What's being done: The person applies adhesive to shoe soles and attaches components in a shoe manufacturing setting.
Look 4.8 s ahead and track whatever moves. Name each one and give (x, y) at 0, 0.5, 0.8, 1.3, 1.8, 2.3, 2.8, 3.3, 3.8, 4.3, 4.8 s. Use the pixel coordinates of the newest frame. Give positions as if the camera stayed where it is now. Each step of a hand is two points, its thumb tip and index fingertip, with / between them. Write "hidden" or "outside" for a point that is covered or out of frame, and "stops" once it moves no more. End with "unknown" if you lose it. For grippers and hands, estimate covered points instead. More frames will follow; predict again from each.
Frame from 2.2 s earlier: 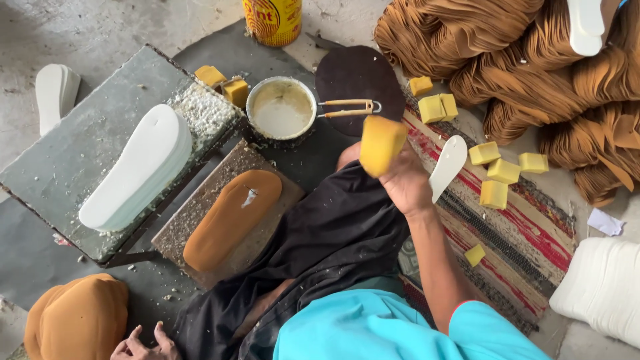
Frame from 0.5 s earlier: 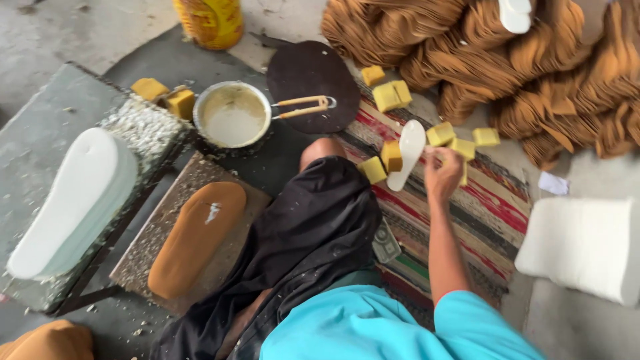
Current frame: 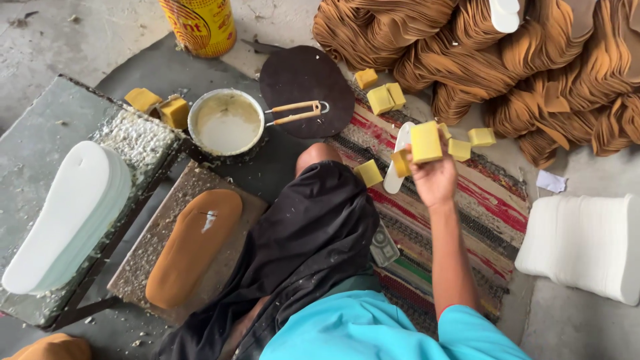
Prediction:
pale yellow sponge block: (426, 142) (317, 167) (282, 183) (269, 195) (250, 224) (231, 272) (249, 208) (258, 210) (236, 268) (243, 259) (210, 156)
right hand: (439, 147)/(435, 131) (325, 189)/(336, 143) (291, 207)/(305, 158) (286, 216)/(287, 164) (272, 233)/(260, 198) (256, 252)/(238, 245) (273, 197)/(255, 200) (281, 207)/(259, 201) (261, 248)/(235, 255) (265, 251)/(252, 244) (223, 142)/(216, 142)

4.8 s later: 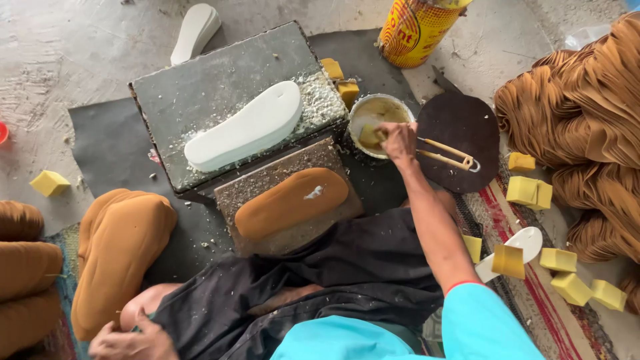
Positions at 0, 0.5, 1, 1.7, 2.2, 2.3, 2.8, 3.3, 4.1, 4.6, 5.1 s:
pale yellow sponge block: (373, 135) (385, 126) (285, 107) (382, 137) (256, 120) (315, 92) (370, 83) (372, 117) (304, 82) (205, 138) (260, 134)
left hand: (143, 315)/(131, 333) (148, 322)/(136, 327) (228, 173)/(224, 157) (216, 177)/(215, 164) (209, 175)/(221, 162) (208, 174)/(221, 163) (206, 182)/(221, 167) (201, 184)/(217, 169) (210, 175)/(218, 165) (294, 108)/(325, 69) (208, 174)/(206, 154)
right hand: (384, 131)/(380, 127) (392, 134)/(394, 123) (299, 128)/(301, 111) (391, 148)/(386, 135) (274, 136)/(257, 119) (309, 113)/(289, 93) (371, 98)/(370, 81) (368, 125)/(376, 107) (303, 103)/(298, 85) (221, 166)/(227, 143) (264, 162)/(252, 138)

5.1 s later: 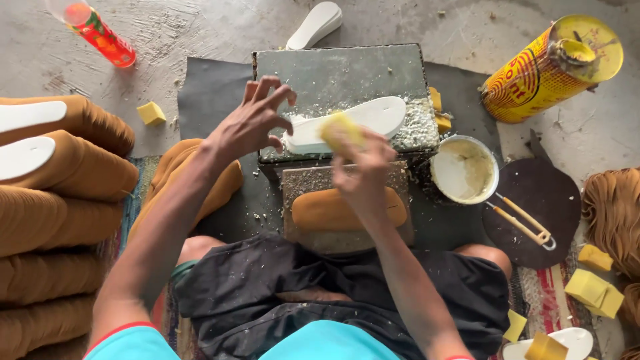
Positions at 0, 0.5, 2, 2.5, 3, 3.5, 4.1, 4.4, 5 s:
pale yellow sponge block: (342, 134) (436, 140) (380, 121) stops
white foam insole: (356, 119) (336, 131) (343, 219) stops
brown sole-shaped sheet: (208, 190) (208, 190) (208, 190) (208, 190) (208, 190) (208, 190) (208, 190) (154, 225) (310, 283)
left hand: (285, 155)/(290, 137) (285, 148)/(281, 145) (288, 229)/(271, 206) (297, 221)/(284, 209) (300, 221)/(288, 209) (301, 227)/(302, 209) (214, 190)/(205, 193) (178, 183)/(176, 181) (280, 302)/(296, 266)
right hand: (340, 161)/(339, 136) (432, 156)/(443, 132) (392, 216)/(404, 203) (380, 225)/(376, 221) (345, 229)/(352, 211) (341, 225)/(351, 214) (456, 233)/(440, 226) (461, 239)/(446, 237) (353, 272)/(351, 261)

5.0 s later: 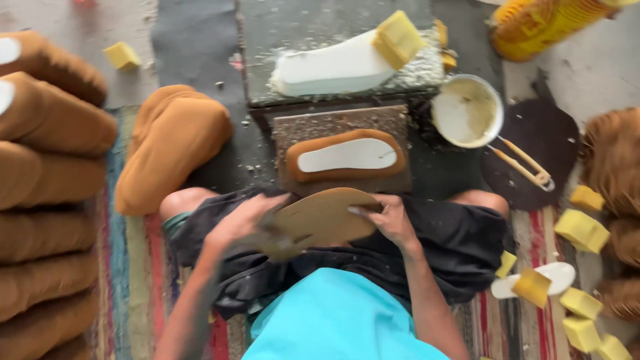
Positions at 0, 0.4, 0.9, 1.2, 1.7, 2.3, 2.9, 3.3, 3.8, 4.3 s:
pale yellow sponge block: (398, 39) (398, 39) (398, 39) (398, 39) (398, 39) (398, 39) (444, 52) (458, 115) (329, 59) (368, 25)
brown sole-shaped sheet: (320, 221) (358, 144) (349, 146) (344, 145) (349, 156) stops
left hand: (283, 241)/(299, 206) (296, 150)/(296, 134) (294, 156)/(291, 145) (288, 161)/(279, 152) (276, 248)/(287, 234) (267, 255)/(267, 240) (287, 98)/(286, 88) (291, 92)/(284, 70) (286, 94)/(298, 85) (276, 98)/(296, 86)
right hand: (356, 211)/(355, 201) (411, 148)/(416, 138) (397, 152)/(406, 140) (390, 153)/(405, 148) (349, 241)/(352, 236) (366, 259)/(364, 249) (443, 72)/(456, 59) (463, 120)/(473, 112) (344, 81)/(332, 56) (384, 49)/(392, 30)

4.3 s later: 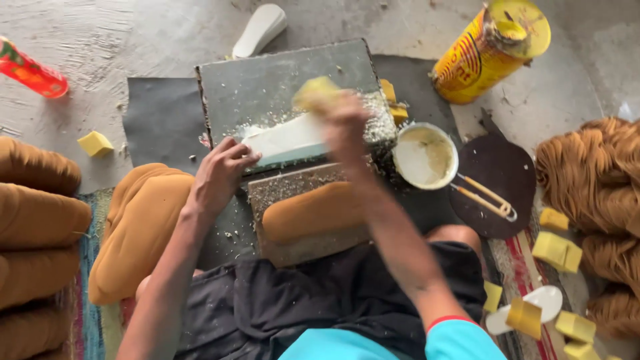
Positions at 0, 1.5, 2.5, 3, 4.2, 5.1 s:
pale yellow sponge block: (318, 97) (346, 108) (372, 123) (353, 107) (343, 109) (343, 109)
white foam insole: (292, 135) (292, 135) (300, 125) (240, 191) (316, 202) (311, 208)
left hand: (242, 167)/(259, 155) (289, 113)/(286, 113) (250, 154)/(252, 149) (181, 193)/(178, 182) (273, 213)/(258, 202) (281, 216)/(280, 194)
right hand: (336, 115)/(338, 100) (347, 123)/(352, 103) (372, 147)/(371, 121) (339, 143)/(347, 120) (357, 202)/(363, 196) (329, 210)/(332, 194)

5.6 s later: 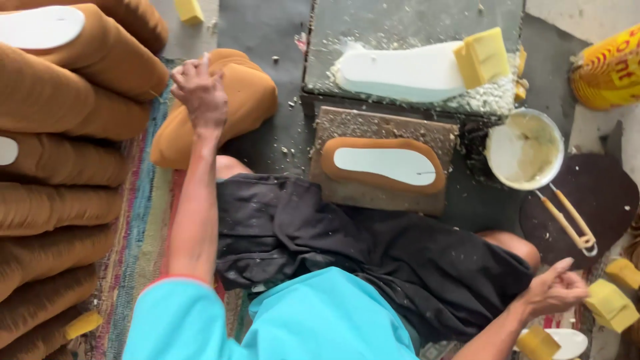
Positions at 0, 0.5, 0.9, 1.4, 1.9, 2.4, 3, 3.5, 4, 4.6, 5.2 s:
pale yellow sponge block: (482, 58) (482, 58) (482, 58) (482, 58) (482, 58) (538, 77) (555, 127) (526, 52) (483, 58) (406, 115) (553, 106)
brown sole-shaped sheet: (215, 112) (327, 155) (363, 229) (413, 172) (391, 166) (409, 172) stops
left hand: (223, 75)/(212, 76) (308, 156)/(320, 150) (313, 232)/(325, 211) (336, 161)/(335, 148) (321, 151)/(322, 138) (341, 92)/(352, 88) (329, 90)/(351, 84) (337, 89)/(352, 84) (386, 68)/(387, 55) (412, 43)/(426, 30) (357, 80)/(361, 71)
right hand: (562, 264)/(564, 276) (456, 236)/(500, 225) (408, 231)/(408, 221) (447, 184)/(453, 178) (437, 175)/(454, 175) (511, 96)/(540, 86) (541, 130)/(567, 119) (482, 73)/(489, 43) (472, 78)/(486, 62) (393, 139)/(400, 107) (520, 115)/(548, 102)

